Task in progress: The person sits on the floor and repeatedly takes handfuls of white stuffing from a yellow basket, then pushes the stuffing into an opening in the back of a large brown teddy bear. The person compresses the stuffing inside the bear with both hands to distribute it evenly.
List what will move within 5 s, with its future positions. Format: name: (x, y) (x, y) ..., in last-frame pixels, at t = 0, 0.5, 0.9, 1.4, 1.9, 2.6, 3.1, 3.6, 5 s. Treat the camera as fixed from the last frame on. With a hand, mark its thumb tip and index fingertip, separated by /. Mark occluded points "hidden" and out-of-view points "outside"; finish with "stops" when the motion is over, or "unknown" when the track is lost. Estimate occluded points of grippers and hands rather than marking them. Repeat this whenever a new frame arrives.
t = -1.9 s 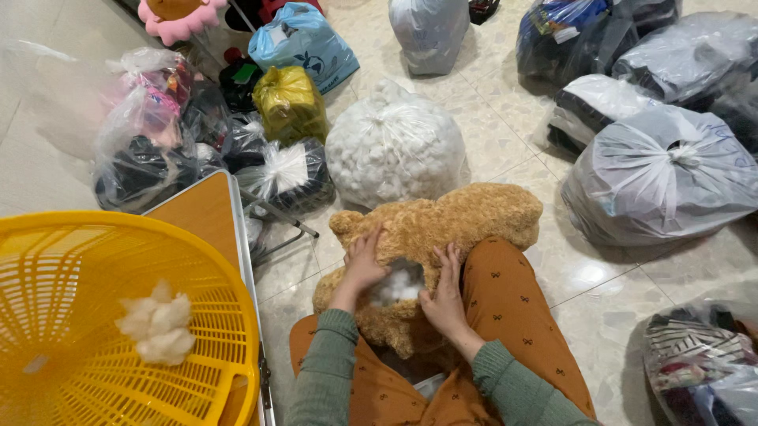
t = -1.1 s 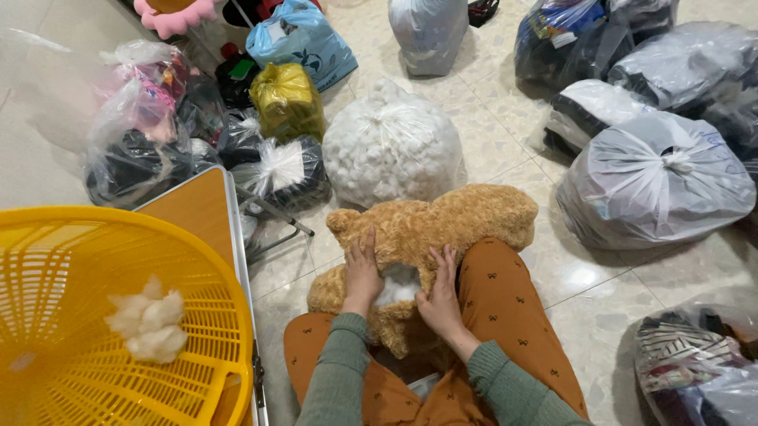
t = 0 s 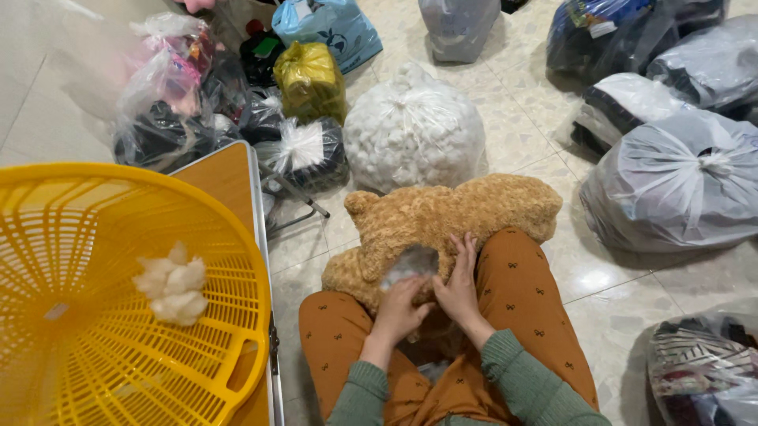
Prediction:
large brown teddy bear: (434, 228) (433, 233) (433, 235) (428, 234) (410, 235) (408, 240) (412, 238) (422, 235) (411, 232)
clump of white stuffing: (172, 286) (172, 286) (172, 286) (172, 286) (172, 286) (172, 286) (172, 286) (172, 286) (191, 284)
left hand: (429, 307)/(424, 279) (430, 312)/(419, 300) (433, 312)/(430, 306) (417, 300)/(405, 280) (421, 321)/(415, 316) (416, 315)/(407, 295) (399, 319)/(404, 283) (328, 297)/(319, 281) (193, 279)/(172, 289)
right hand: (437, 274)/(453, 233) (443, 276)/(453, 233) (443, 281)/(447, 235) (442, 275)/(453, 238) (433, 280)/(435, 261) (441, 279)/(457, 242) (438, 278)/(456, 240) (439, 273)/(457, 238) (442, 273)/(445, 240)

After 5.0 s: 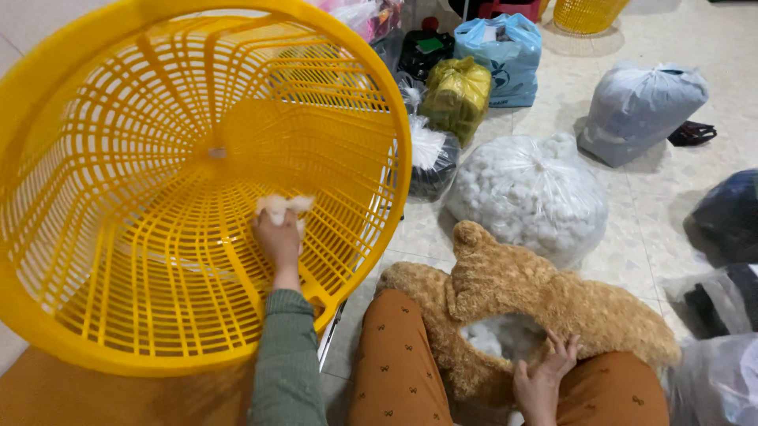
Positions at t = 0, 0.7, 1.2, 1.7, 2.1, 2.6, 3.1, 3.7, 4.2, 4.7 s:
large brown teddy bear: (515, 302) (544, 301) (551, 307) (547, 305) (549, 310) (548, 314) (544, 314) (541, 319) (545, 311) (545, 308)
yellow plastic laundry basket: (201, 181) (201, 181) (201, 181) (201, 181) (201, 181) (201, 181) (325, 116) (283, 92) (250, 117) (250, 117)
clump of white stuffing: (282, 212) (518, 317) (522, 333) (522, 336) (539, 345) hidden hidden hidden hidden hidden
left hand: (290, 210)/(266, 206) (527, 350)/(528, 316) (512, 355)/(521, 328) (534, 376)/(522, 363) (520, 355)/(536, 336) (520, 349)/(525, 329) (408, 271)/(406, 237) (327, 181)/(334, 152) (491, 354)/(505, 324) (501, 362)/(504, 355)
right hand: (524, 361)/(552, 334) (535, 364)/(567, 338) (533, 364)/(551, 335) (531, 365)/(550, 332) (531, 365)/(551, 338) (533, 367)/(559, 342) (527, 364)/(553, 339) (526, 368)/(554, 341) (518, 357)/(546, 330) (525, 353)/(553, 329)

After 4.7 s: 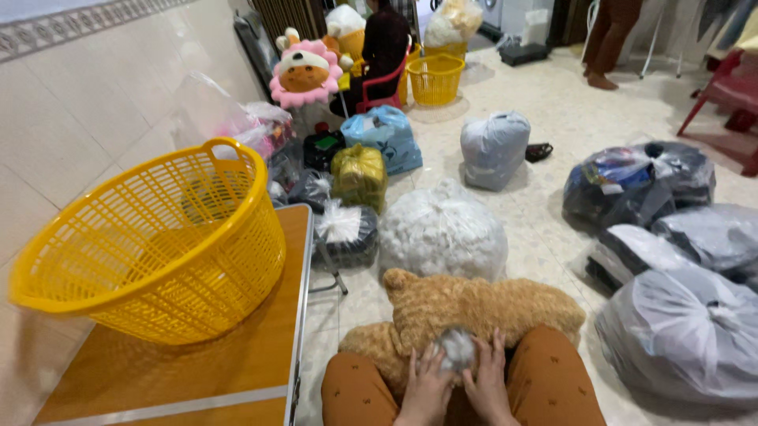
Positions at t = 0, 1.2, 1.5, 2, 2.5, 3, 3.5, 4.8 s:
left hand: (451, 385)/(451, 376) (441, 377)/(397, 340) (438, 371)/(394, 335) (439, 373)/(399, 337) (435, 364)/(403, 333) (438, 361)/(413, 335) (442, 352)/(404, 328) (441, 378)/(416, 348)
right hand: (466, 367)/(475, 334) (460, 375)/(464, 326) (461, 378)/(456, 349) (456, 376)/(450, 343) (453, 365)/(462, 340) (453, 366)/(451, 350) (457, 372)/(456, 357) (466, 387)/(468, 348)

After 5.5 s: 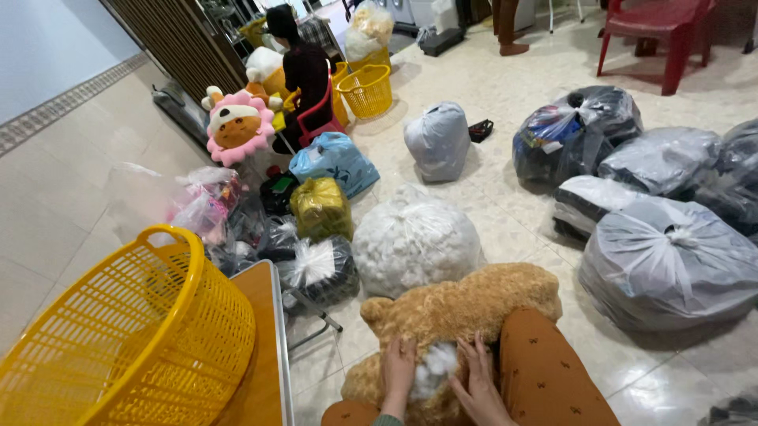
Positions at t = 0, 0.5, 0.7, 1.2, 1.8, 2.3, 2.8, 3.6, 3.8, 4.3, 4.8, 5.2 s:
large brown teddy bear: (454, 324) (449, 328) (447, 330) (439, 330) (438, 343) (437, 346) (480, 373) (509, 375) (505, 369) (511, 365) (495, 337) (490, 339)
left hand: (411, 338)/(399, 340) (396, 349)/(392, 354) (389, 354)/(387, 359) (366, 365)/(368, 374) (370, 380)/(374, 382) (380, 381)/(381, 385) (399, 380)/(396, 380) (409, 395)/(389, 346) (411, 401)/(388, 352) (416, 382)/(391, 338) (412, 384)/(390, 336) (425, 383)/(407, 336)
right hand: (448, 373)/(459, 337) (457, 353)/(471, 323) (452, 358)/(465, 320) (456, 346)/(476, 313) (465, 334)/(449, 305) (444, 299)/(436, 293) (496, 359)/(485, 344) (474, 390)/(469, 331) (468, 401)/(452, 327) (485, 400)/(473, 331) (493, 357)/(474, 329) (491, 360)/(472, 333)

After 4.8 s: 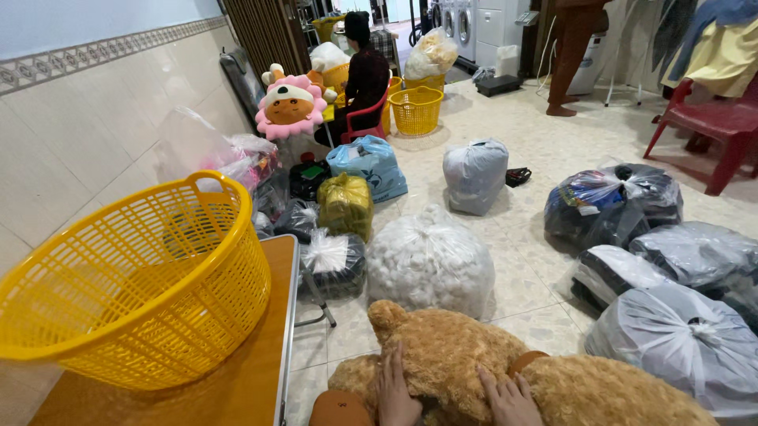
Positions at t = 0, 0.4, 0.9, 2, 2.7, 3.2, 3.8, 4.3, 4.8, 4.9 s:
large brown teddy bear: (503, 376) (498, 377) (502, 373) (522, 399) (518, 387) stops
left hand: (409, 399)/(398, 346) (423, 402)/(417, 350) (429, 397)/(432, 349) (416, 396)/(395, 344) (411, 400)/(390, 345) (400, 369)/(387, 333) (402, 399)/(389, 341) (402, 392)/(386, 338) (394, 371)/(392, 329) (393, 368)/(386, 327)
right hand: (496, 396)/(483, 363) (494, 399)/(480, 366) (489, 402)/(481, 361) (451, 395)/(460, 348) (458, 378)/(459, 341) (460, 370)/(464, 343) (460, 374)/(465, 346) stops

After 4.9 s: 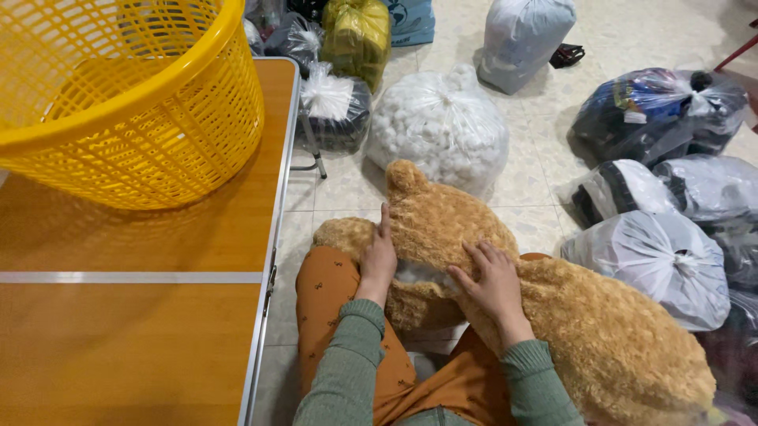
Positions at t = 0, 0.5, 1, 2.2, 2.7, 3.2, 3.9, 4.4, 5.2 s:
left hand: (379, 243)/(381, 202) (411, 272)/(394, 216) (393, 261)/(389, 208) (387, 253)/(385, 211) (419, 282)/(393, 223) (390, 253)/(391, 214) (415, 285)/(398, 232) (431, 278)/(412, 234) (416, 266)/(401, 235)
right hand: (454, 269)/(467, 242) (452, 271)/(464, 243) (453, 273)/(465, 246) (447, 279)/(463, 250) (448, 280)/(463, 250) (442, 285)/(458, 255) (478, 257)/(479, 238) (482, 272)/(478, 259) (464, 251)/(480, 227)

